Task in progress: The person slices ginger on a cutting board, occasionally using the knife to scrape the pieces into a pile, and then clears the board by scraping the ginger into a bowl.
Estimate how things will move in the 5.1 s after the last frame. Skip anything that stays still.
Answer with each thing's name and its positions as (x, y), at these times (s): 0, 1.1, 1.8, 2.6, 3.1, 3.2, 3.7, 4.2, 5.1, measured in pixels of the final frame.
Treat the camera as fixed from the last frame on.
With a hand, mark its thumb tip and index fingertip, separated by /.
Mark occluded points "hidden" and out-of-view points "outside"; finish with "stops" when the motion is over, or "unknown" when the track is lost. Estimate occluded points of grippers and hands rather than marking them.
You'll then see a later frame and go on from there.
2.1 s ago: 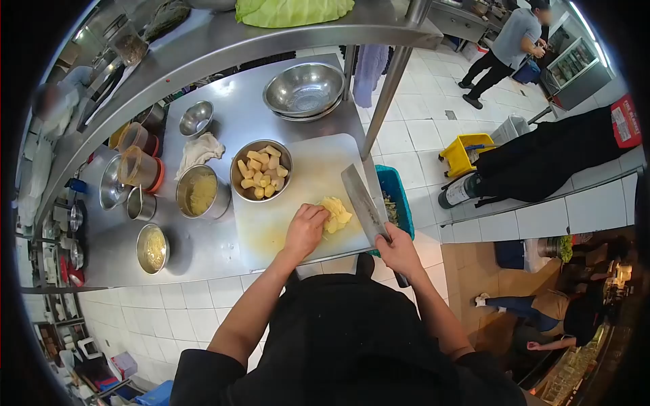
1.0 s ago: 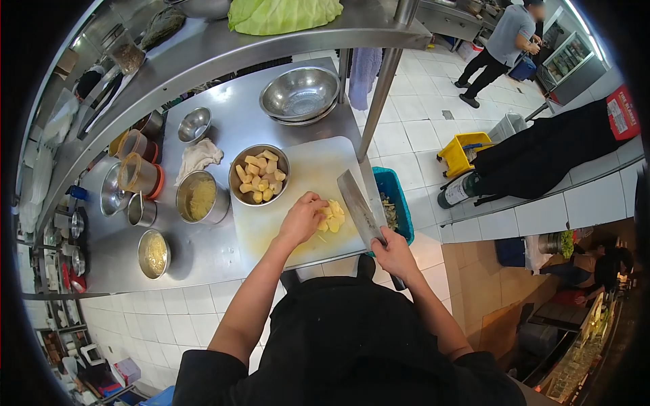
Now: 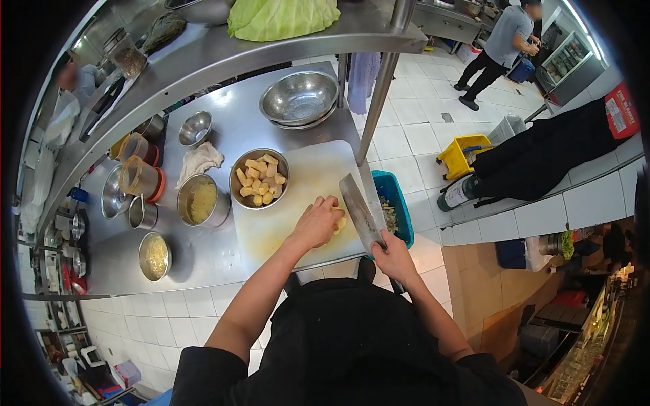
steel cleaver: (363, 217) (358, 219) (358, 218) (358, 215) (357, 208) (357, 210) (336, 222) (331, 224) (317, 231)
pile of ginger slices: (338, 219) (330, 218) (331, 214) (338, 219) (330, 218) (324, 218) stops
left hand: (333, 227)/(340, 217) (324, 228)/(325, 219) (332, 234)/(331, 230) (340, 226)/(333, 200) (326, 211)/(321, 189) (303, 195)/(303, 181) (272, 172)/(267, 155) (277, 176)/(273, 165) (306, 244)/(309, 238)
right hand: (373, 243)/(379, 244) (370, 245)/(376, 246) (370, 245)/(376, 245) (371, 242)/(378, 244) (370, 238)/(377, 241) (370, 238)/(377, 242) (354, 251)/(360, 248) (350, 252)/(355, 250) (338, 257)/(344, 254)

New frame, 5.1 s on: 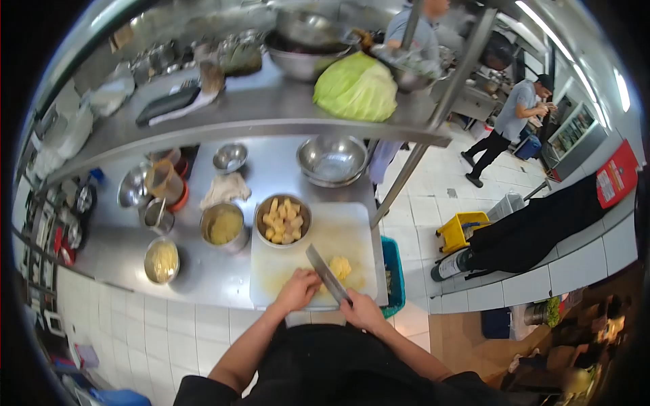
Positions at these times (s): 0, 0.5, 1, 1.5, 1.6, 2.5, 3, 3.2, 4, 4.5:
right hand: (343, 302)/(348, 301) (342, 299)/(348, 297) (341, 303)/(346, 301) (344, 299)/(349, 297) (345, 301)/(350, 300) (343, 306)/(347, 303) (354, 317)/(359, 311) (353, 317)/(357, 310) (342, 306)/(348, 301) (344, 308)/(349, 303)

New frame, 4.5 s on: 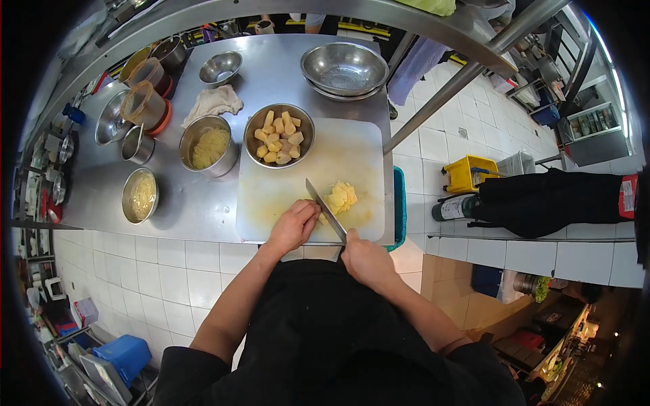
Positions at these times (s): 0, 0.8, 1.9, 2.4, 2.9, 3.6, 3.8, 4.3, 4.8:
steel cleaver: (327, 212) (327, 213) (327, 212) (320, 205) (322, 208) (324, 213) (320, 204) (319, 202) (325, 207)
right hand: (347, 249)/(354, 243) (346, 251)/(353, 246) (346, 250)/(354, 245) (337, 241)/(344, 236) (343, 246)/(349, 240) (343, 250)/(351, 245) (338, 241)/(346, 236) (337, 235)/(342, 230) (351, 238)/(354, 233)

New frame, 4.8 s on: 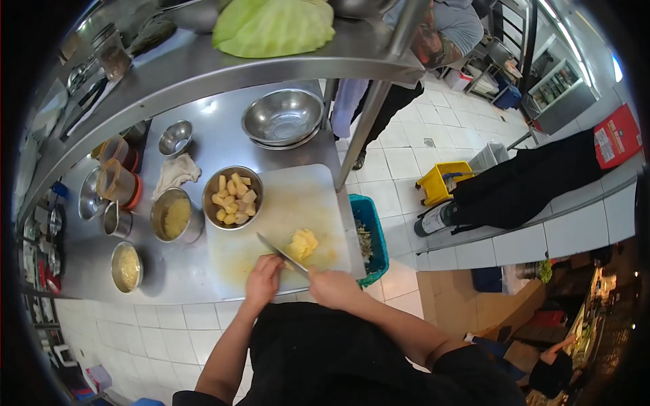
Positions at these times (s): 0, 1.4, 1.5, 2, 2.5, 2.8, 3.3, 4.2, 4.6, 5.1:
right hand: (316, 282)/(318, 275) (320, 296)/(319, 288) (323, 298)/(323, 291) (318, 294)/(319, 287) (311, 288)/(315, 283) (311, 289)/(316, 283) (317, 292)/(317, 285) (314, 290)/(318, 285) (312, 288)/(318, 283) (308, 283)/(315, 277)

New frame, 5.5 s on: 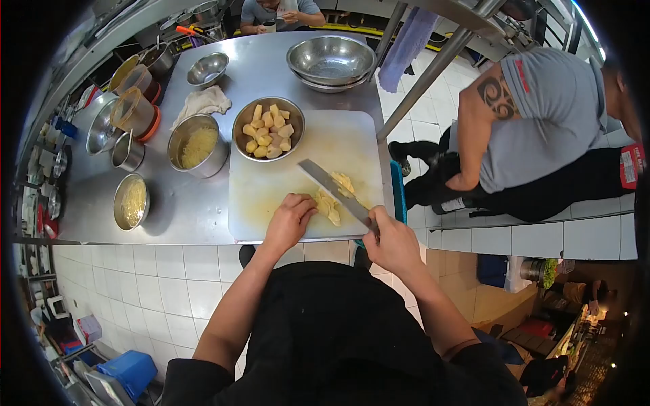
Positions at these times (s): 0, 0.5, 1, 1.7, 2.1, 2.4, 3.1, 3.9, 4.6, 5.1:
steel cleaver: (340, 195) (328, 209) (346, 232) (345, 243) (314, 230) (180, 174) (262, 187) (351, 170) (338, 160) (332, 155)
left hand: (313, 210)/(314, 205) (340, 239)/(335, 209) (329, 224)/(331, 203) (321, 202)/(327, 198) (297, 208)/(297, 193) (240, 219)/(212, 166) (172, 124)/(174, 124) (335, 191)/(341, 183) (332, 193)/(340, 185) (330, 192)/(334, 188)
right hand: (370, 232)/(375, 221) (358, 241)/(365, 231) (369, 257)/(376, 244) (374, 270)/(384, 258) (344, 246)/(350, 239) (223, 177)/(222, 170) (309, 203)/(311, 191) (378, 204)/(379, 197) (367, 191)/(368, 187) (361, 186)/(363, 184)

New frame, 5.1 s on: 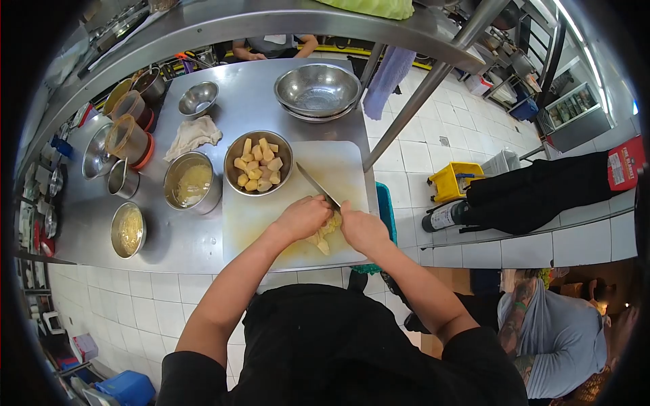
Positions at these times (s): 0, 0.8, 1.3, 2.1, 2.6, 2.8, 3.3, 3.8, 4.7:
steel cleaver: (320, 188) (321, 189) (321, 191) (321, 193) (323, 195) (324, 197) (325, 201) (321, 196) (319, 196)
right hand: (348, 217)/(350, 214) (346, 221)/(350, 214) (347, 222)/(350, 215) (347, 224)/(349, 217) (350, 224)/(350, 217) (353, 223)/(352, 216) (357, 228)/(358, 223) (350, 222)/(352, 219) (350, 224)/(350, 219)

